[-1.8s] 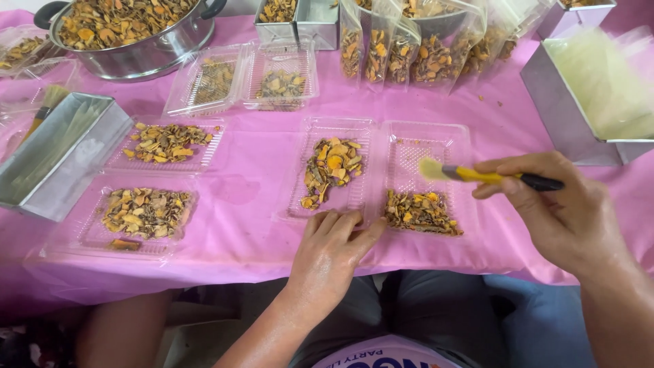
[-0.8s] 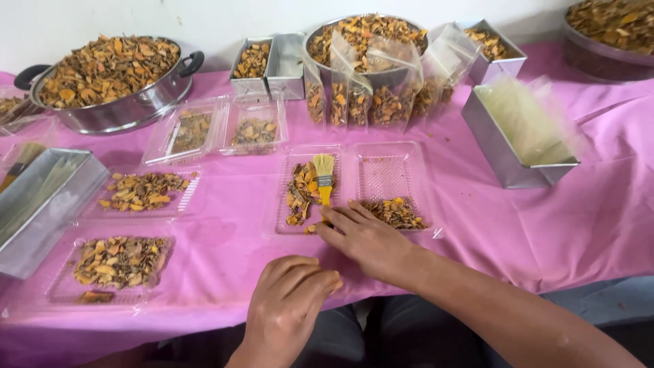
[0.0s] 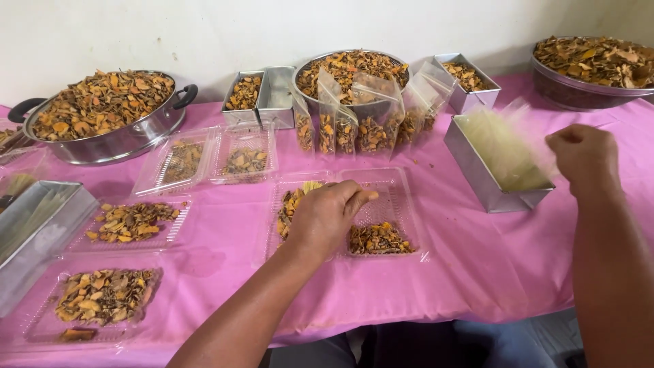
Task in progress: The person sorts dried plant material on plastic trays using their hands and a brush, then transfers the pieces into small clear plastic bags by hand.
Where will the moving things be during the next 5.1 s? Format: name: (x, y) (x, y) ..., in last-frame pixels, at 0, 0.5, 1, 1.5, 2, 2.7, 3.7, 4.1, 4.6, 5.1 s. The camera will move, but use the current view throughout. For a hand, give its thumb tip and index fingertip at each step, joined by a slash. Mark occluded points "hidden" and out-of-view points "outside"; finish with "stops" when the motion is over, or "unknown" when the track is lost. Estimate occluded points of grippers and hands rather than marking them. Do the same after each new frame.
small clear zip bag: (523, 143) (408, 106) (364, 140) (366, 149) (368, 153) (369, 154) (368, 158) (361, 164) (354, 165) (354, 171)
left hand: (374, 202)/(356, 210) (376, 145)/(354, 99) (360, 179)/(354, 96) (386, 200)/(350, 103) (373, 200)/(355, 111) (374, 203)/(357, 113) (372, 205)/(359, 114) (356, 190)/(373, 126) (361, 170)/(379, 132) (358, 180)/(377, 133)
right hand: (547, 141)/(547, 147) (462, 99)/(461, 101) (375, 143)/(368, 141) (397, 139)/(377, 131) (388, 148)/(372, 143) (393, 151)/(373, 141) (387, 156)/(369, 142) (368, 169)/(355, 149) (370, 162)/(365, 162) (370, 169)/(358, 158)

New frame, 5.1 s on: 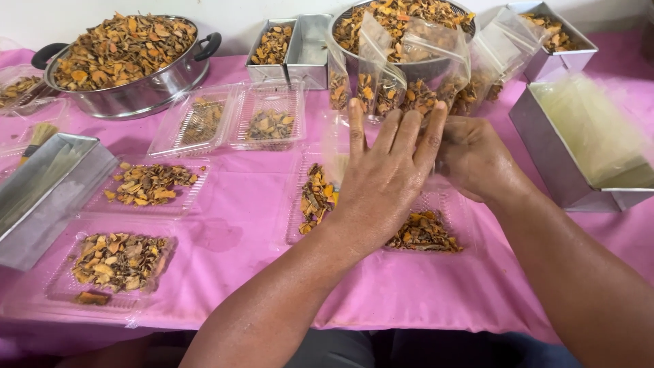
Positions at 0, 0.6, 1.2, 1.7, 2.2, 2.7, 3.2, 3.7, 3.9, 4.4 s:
small clear zip bag: (399, 151) (335, 158) (339, 164) (389, 106) (369, 111) (393, 136) (397, 145) (378, 121) (372, 146) (378, 179)
handful of dried plant pieces: hidden (408, 227) (401, 227) (400, 226) (400, 208) (443, 133) (413, 141) (381, 111) (376, 141) (360, 230)
left hand: (402, 163)/(439, 105) (364, 174)/(388, 109) (361, 168)/(380, 121) (416, 167)/(377, 57) (393, 157)/(380, 64) (413, 188)/(396, 92) (411, 190)/(406, 111) (401, 166)/(389, 73) (400, 190)/(417, 97) (386, 193)/(422, 128)
right hand: (418, 150)/(404, 134) (442, 171)/(420, 165) (431, 224)/(390, 223) (422, 228)/(382, 226) (413, 210)/(397, 208) (455, 134)/(448, 114) (422, 141)/(410, 124) (418, 147)/(385, 133) (397, 163)/(388, 164) (403, 168)/(402, 187)

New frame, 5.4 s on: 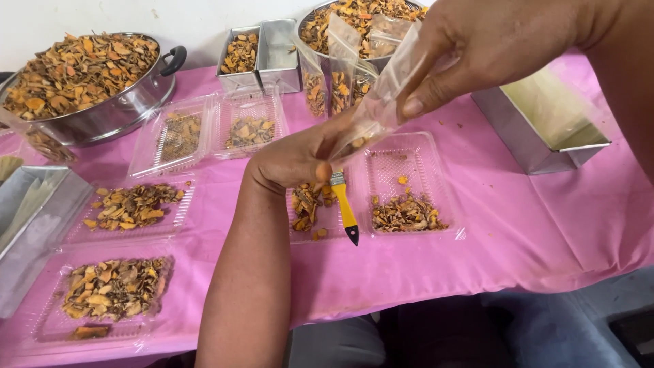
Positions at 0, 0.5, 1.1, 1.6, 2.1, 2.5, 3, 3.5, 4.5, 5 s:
small clear zip bag: (378, 110) (359, 129) (351, 146) (321, 150) (322, 150) (321, 150) (331, 146) (336, 146) (355, 147) (362, 138)
handful of dried plant pieces: (358, 141) hidden hidden (266, 150) (268, 155) (271, 155) (280, 154) hidden hidden hidden
handful of dried plant pieces: hidden hidden hidden (392, 214) (392, 214) (390, 216) (390, 214) (398, 212) (397, 137) (389, 127)
left hand: (329, 184)/(390, 105) (370, 182)/(361, 87) (371, 198)/(381, 128) (352, 193)/(353, 121) (351, 197)/(355, 120) (350, 193)/(357, 119) (356, 184)/(363, 114) (361, 188)/(364, 106) (391, 185)/(383, 115) (397, 169)/(379, 97)
right hand: (404, 121)/(392, 129) (371, 155)/(361, 165) (383, 191)/(355, 190) (412, 185)/(396, 171) (399, 229)/(377, 210) (394, 223)/(366, 223) (398, 225)/(382, 224) (403, 224)/(385, 216) (393, 144)/(392, 125) (400, 134)/(389, 109)

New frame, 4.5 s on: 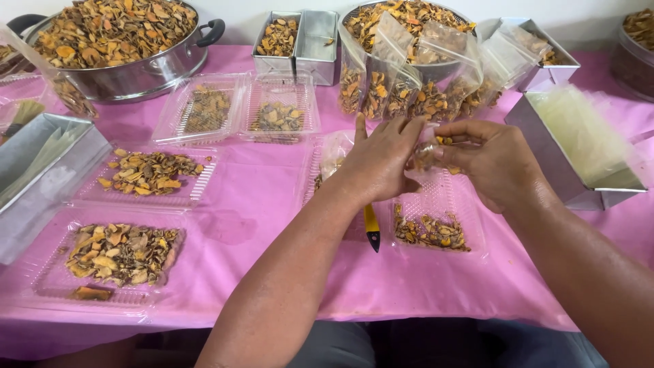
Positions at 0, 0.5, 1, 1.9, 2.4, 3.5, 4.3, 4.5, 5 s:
small clear zip bag: (388, 151) (398, 143) (411, 114) (376, 92) (399, 95) (407, 121) (403, 128) (402, 132) (395, 133)
handful of dried plant pieces: (436, 149) (430, 137) hidden hidden hidden hidden hidden hidden hidden
left hand: (419, 196)/(424, 123) (427, 181)/(424, 104) (443, 158)/(412, 72) (415, 98)/(366, 29) (441, 124)/(382, 40) (433, 165)/(412, 67) (422, 175)/(416, 74) (421, 178)/(418, 74) (417, 177)/(416, 91)
right hand: (431, 156)/(432, 136) (441, 146)/(433, 119) (437, 87)/(437, 88) (442, 184)/(428, 188) (409, 232)/(405, 229) (406, 246)/(403, 237) (457, 249)/(405, 244) (447, 246)/(408, 241) (431, 233)/(417, 232)

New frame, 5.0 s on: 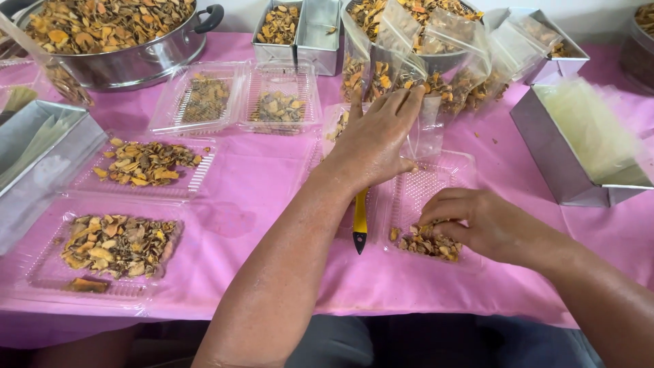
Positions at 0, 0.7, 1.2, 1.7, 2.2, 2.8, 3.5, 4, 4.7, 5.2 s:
small clear zip bag: (399, 128) (404, 132) (415, 127) (384, 68) (393, 81) (412, 92) (434, 101) (397, 133) (423, 99) (433, 103)
pinch of dried plant pieces: (429, 228) (448, 124) hidden hidden hidden hidden hidden hidden hidden hidden
pinch of dried plant pieces: hidden hidden hidden (441, 239) (441, 239) (441, 239) (441, 239) (441, 239) (440, 227) (492, 99)
left hand: (419, 174)/(422, 84) (428, 177)/(429, 91) (430, 173)/(435, 92) (425, 87)/(375, 15) (436, 100)/(397, 31) (448, 122)/(410, 63) (456, 161)/(433, 65) (437, 109)/(414, 99) (456, 139)/(421, 45) (445, 158)/(439, 60)
right hand: (433, 231)/(419, 230) (451, 126)/(453, 107) (478, 121)/(461, 99) (433, 169)/(419, 158) (428, 169)/(415, 165) (454, 142)/(444, 147) (474, 92)/(470, 91) (467, 252)/(414, 233) (436, 232)/(425, 232) (483, 112)/(486, 93)

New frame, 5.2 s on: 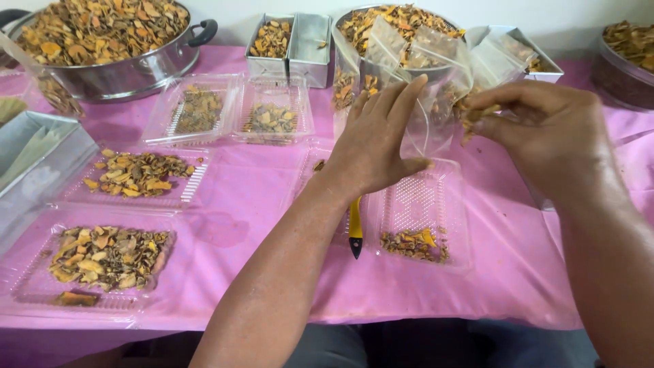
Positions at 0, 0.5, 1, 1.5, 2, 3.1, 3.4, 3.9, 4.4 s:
small clear zip bag: (419, 118) (414, 124) (377, 119) (378, 124) (379, 130) (412, 123) (409, 118) (412, 119) (408, 129)
pinch of dried plant pieces: (414, 244) (414, 244) (414, 244) (400, 246) (400, 249) (418, 244) (423, 245) (471, 154) (429, 134)
left hand: (432, 169)/(422, 78) (431, 169)/(419, 80) (399, 105)/(363, 50) unknown
right hand: (465, 126)/(467, 109) (441, 119)/(431, 96) (433, 184)/(419, 179) (400, 252)/(382, 246) (401, 256)/(379, 252) (441, 260)/(398, 256) (427, 257)/(409, 259) (469, 172)/(461, 156) (438, 136)/(430, 126)

